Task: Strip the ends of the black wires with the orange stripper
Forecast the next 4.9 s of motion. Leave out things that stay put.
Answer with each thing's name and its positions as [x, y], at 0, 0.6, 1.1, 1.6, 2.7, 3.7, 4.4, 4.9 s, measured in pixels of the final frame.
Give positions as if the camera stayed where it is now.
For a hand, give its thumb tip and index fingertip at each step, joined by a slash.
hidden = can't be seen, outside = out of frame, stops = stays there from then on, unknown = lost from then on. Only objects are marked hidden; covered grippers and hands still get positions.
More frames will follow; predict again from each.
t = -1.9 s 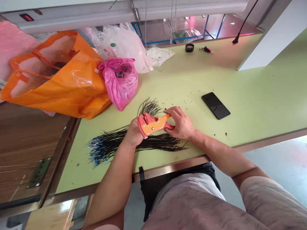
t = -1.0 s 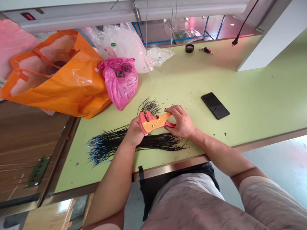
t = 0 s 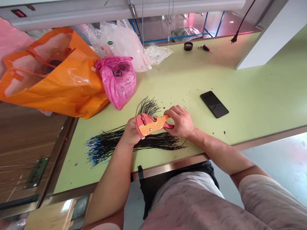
right hand: [161, 123]/[163, 117] [160, 124]/[163, 114] [160, 125]/[162, 114] [165, 125]/[163, 113] [162, 125]/[164, 116] [161, 125]/[163, 114] [160, 128]/[162, 116] [159, 127]/[167, 124]

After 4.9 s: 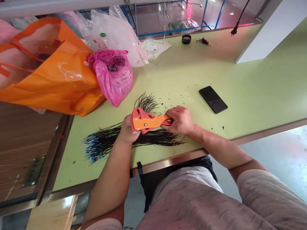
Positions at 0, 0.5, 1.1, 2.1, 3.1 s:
left hand: [148, 124]/[147, 118] [149, 116]/[146, 116] [147, 117]/[148, 117] [152, 118]/[146, 117] [148, 118]/[146, 118]
right hand: [157, 123]/[166, 120] [156, 125]/[159, 112] [158, 125]/[159, 112] [156, 123]/[161, 110] [155, 126]/[158, 110]

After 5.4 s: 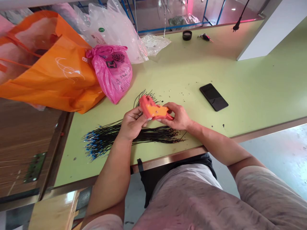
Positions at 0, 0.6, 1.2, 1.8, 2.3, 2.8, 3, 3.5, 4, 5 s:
orange wire stripper: [155, 110] [157, 105] [165, 97] [164, 98] [166, 96] [166, 95] [166, 96] [171, 91] [166, 94] [152, 118]
small bunch of black wires: [135, 119] [136, 119] [143, 122] [138, 117] [139, 117] [139, 119] [142, 123] [142, 121] [139, 118] [133, 120]
left hand: [151, 116]/[148, 115] [151, 112]/[153, 113] [162, 116]/[162, 119] [151, 109]/[148, 105] [154, 111]/[150, 104] [155, 116]/[153, 115] [160, 121]/[159, 122] [158, 118]/[158, 117] [154, 113]/[151, 113] [150, 113]/[149, 112]
right hand: [155, 120]/[163, 114] [156, 116]/[161, 108] [161, 115]/[163, 108] [161, 117]/[163, 113] [160, 115]/[164, 111] [164, 112]/[165, 107] [164, 112]/[166, 108] [163, 107]/[169, 104] [161, 109]/[167, 106] [163, 118]/[159, 110]

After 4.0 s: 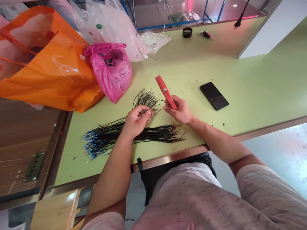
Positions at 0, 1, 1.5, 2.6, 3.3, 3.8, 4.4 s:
orange wire stripper: [166, 93] [152, 117] [152, 118] [155, 108] [151, 117] [151, 118] [150, 120]
small bunch of black wires: [138, 117] [133, 119] [132, 119] [134, 119] [133, 119] stops
left hand: [153, 112]/[150, 112] [149, 112]/[148, 111] [150, 111]/[148, 112] [154, 115]/[147, 116] [152, 113]/[149, 112] [149, 112]/[149, 112] [146, 113]/[145, 114]
right hand: [161, 108]/[167, 105] [163, 117]/[159, 109] [162, 118]/[159, 109] [162, 116]/[161, 107] [162, 118]/[159, 109] [161, 118]/[159, 109] [159, 120]/[158, 112]

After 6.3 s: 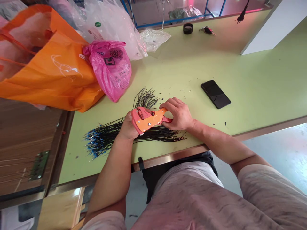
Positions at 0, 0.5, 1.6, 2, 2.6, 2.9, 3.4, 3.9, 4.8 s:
orange wire stripper: [151, 119] [150, 120] [166, 87] [167, 84] [170, 82] [169, 84] [166, 85] [163, 90] [151, 109]
small bunch of black wires: [131, 119] [131, 119] [136, 117] [136, 114] [140, 117] [141, 120] [138, 116] [137, 117] [132, 117]
left hand: [146, 111]/[148, 113] [146, 112]/[147, 114] [152, 110]/[153, 110] [151, 108]/[148, 108] [157, 114]/[157, 114] [158, 116]/[158, 117] [153, 111]/[154, 112] [153, 108]/[153, 111] [150, 111]/[146, 108]
right hand: [160, 119]/[159, 110] [158, 120]/[162, 113] [162, 100]/[163, 98] [163, 99]/[167, 99] [165, 102]/[164, 99] [167, 93]/[167, 97] [168, 99]/[168, 101] [163, 102]/[166, 102] [159, 115]/[159, 102]

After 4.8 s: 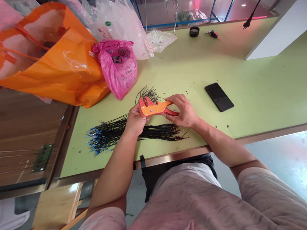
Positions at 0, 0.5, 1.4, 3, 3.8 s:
orange wire stripper: [155, 108] [155, 108] [154, 112] [157, 114] [156, 114]

